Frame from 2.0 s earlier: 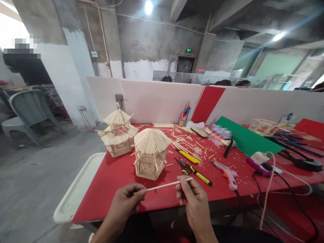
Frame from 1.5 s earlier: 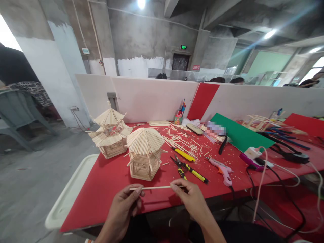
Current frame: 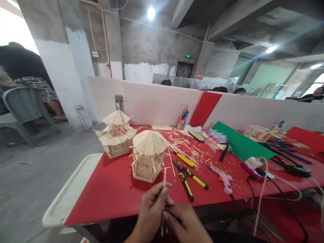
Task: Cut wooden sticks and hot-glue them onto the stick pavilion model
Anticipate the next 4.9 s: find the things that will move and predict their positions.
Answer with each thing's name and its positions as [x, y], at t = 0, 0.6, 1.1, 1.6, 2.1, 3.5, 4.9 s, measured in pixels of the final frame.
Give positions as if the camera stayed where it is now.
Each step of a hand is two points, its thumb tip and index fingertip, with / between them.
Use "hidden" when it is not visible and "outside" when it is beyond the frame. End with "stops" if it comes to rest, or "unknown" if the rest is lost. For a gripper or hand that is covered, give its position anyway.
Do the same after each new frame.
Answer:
long wooden stick: [164, 199] [148, 184] [139, 195] [142, 195] [144, 196] [145, 196] [157, 186]
left hand: [167, 187]/[171, 183] [152, 181]/[153, 183] [145, 175]/[147, 175] [148, 174]/[149, 179] [149, 175]/[149, 177] [150, 176]/[150, 176] [158, 186]/[159, 188]
right hand: [165, 209]/[162, 217] [165, 165]/[161, 159] [160, 167]/[157, 163] [160, 168]/[157, 162] [161, 168]/[157, 162] [161, 168]/[157, 162] [179, 184]/[191, 171]

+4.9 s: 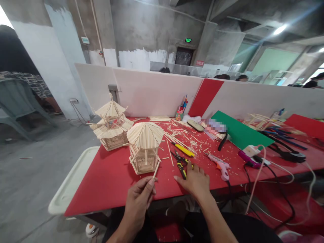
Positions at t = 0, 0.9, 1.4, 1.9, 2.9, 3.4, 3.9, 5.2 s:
long wooden stick: [153, 178] [171, 173] [176, 176] [174, 178] [177, 185] [173, 158] [163, 158] [163, 158]
short wooden stick piece: hidden hidden hidden hidden hidden hidden [175, 167] [142, 174]
yellow and black cutting pliers: [182, 163] [197, 197] [190, 194] [188, 195] [195, 202] [200, 184] [196, 185] [178, 173]
pink hot glue gun: [221, 165] [221, 165] [221, 165] [221, 165] [221, 165] [221, 165] [221, 165] [210, 166]
left hand: [154, 179]/[156, 180] [176, 173]/[176, 176] [179, 178]/[177, 189] [176, 179]/[173, 190] [182, 184]/[180, 195] [183, 159]/[179, 146] [180, 168]/[178, 168] [144, 176]/[144, 181]
right hand: [177, 174]/[189, 162] [202, 223]/[191, 195] [198, 219]/[188, 186] [195, 221]/[187, 187] [205, 227]/[189, 190] [218, 213]/[190, 194] [197, 204]/[192, 178] [204, 180]/[208, 187]

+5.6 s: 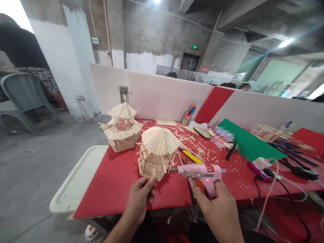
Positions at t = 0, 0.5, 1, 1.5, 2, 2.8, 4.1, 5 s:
short wooden stick piece: [153, 173] [164, 171] [171, 163] [166, 160] [166, 162] [167, 163] [156, 170] [155, 168]
pink hot glue gun: [205, 174] [206, 170] [195, 156] [192, 158] [190, 159] [190, 159] [189, 167] [184, 166]
left hand: [155, 177]/[155, 183] [166, 176]/[166, 182] [176, 168]/[173, 172] [170, 165]/[168, 170] [168, 166]/[166, 171] [169, 167]/[167, 172] [154, 176]/[154, 182] [155, 173]/[156, 181]
right hand: [191, 181]/[199, 184] [195, 175]/[202, 177] [187, 160]/[188, 159] [184, 164]/[184, 162] [183, 165]/[183, 164] [183, 165]/[182, 163] [183, 173]/[194, 169] [185, 174]/[191, 166]

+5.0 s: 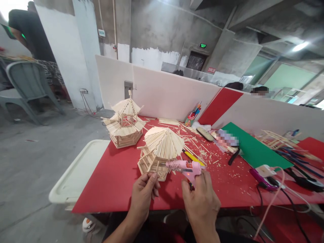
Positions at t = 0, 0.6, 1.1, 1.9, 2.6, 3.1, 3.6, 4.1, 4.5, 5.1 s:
pink hot glue gun: [188, 168] [188, 168] [189, 166] [190, 165] [190, 167] [190, 166] [189, 167] [189, 167] [223, 175] [223, 180]
left hand: [157, 173]/[157, 181] [161, 172]/[159, 181] [162, 172]/[159, 177] [162, 170]/[160, 177] [158, 169]/[160, 176] [158, 173]/[160, 177] [162, 172]/[161, 180] [163, 171]/[161, 179] [161, 168]/[162, 175] [162, 168]/[162, 173]
right hand: [188, 176]/[194, 169] [189, 177]/[195, 170] [191, 174]/[197, 166] [192, 174]/[198, 166] [191, 175]/[198, 168] [191, 174]/[197, 167] [190, 175]/[197, 167] [190, 175]/[197, 168] [215, 180]/[222, 186] [179, 178]/[173, 167]

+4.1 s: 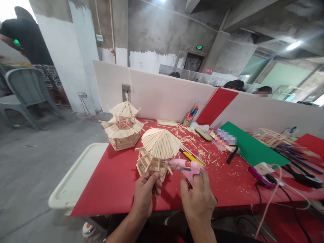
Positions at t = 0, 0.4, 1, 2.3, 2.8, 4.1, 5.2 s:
pink hot glue gun: [186, 167] [221, 174] [221, 180] stops
left hand: [160, 172]/[159, 180] [159, 169]/[160, 176] [159, 169]/[160, 174] [159, 170]/[156, 172] [158, 169]/[156, 172] [157, 169]/[155, 173] [153, 176]/[155, 176]
right hand: [187, 175]/[193, 168] [213, 180]/[220, 185] [175, 178]/[170, 168] [169, 173]/[159, 162] [168, 173]/[158, 161] [168, 174]/[159, 161] [167, 171]/[158, 160]

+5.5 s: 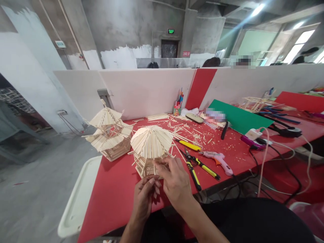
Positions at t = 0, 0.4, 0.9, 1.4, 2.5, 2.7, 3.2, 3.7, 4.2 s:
left hand: [155, 179]/[158, 177] [154, 179]/[157, 177] [154, 179]/[158, 178] [154, 179]/[158, 178] [154, 180]/[157, 178] [154, 180]/[157, 178] [154, 180]/[158, 178] [156, 181]/[158, 181] [172, 201]/[173, 196]
right hand: [162, 170]/[153, 160] [161, 169]/[153, 161] [162, 171]/[153, 161] [162, 170]/[153, 161] [162, 170]/[153, 161] [162, 170]/[153, 161] [163, 170]/[152, 160] [172, 174]/[160, 163] [182, 211]/[169, 205]

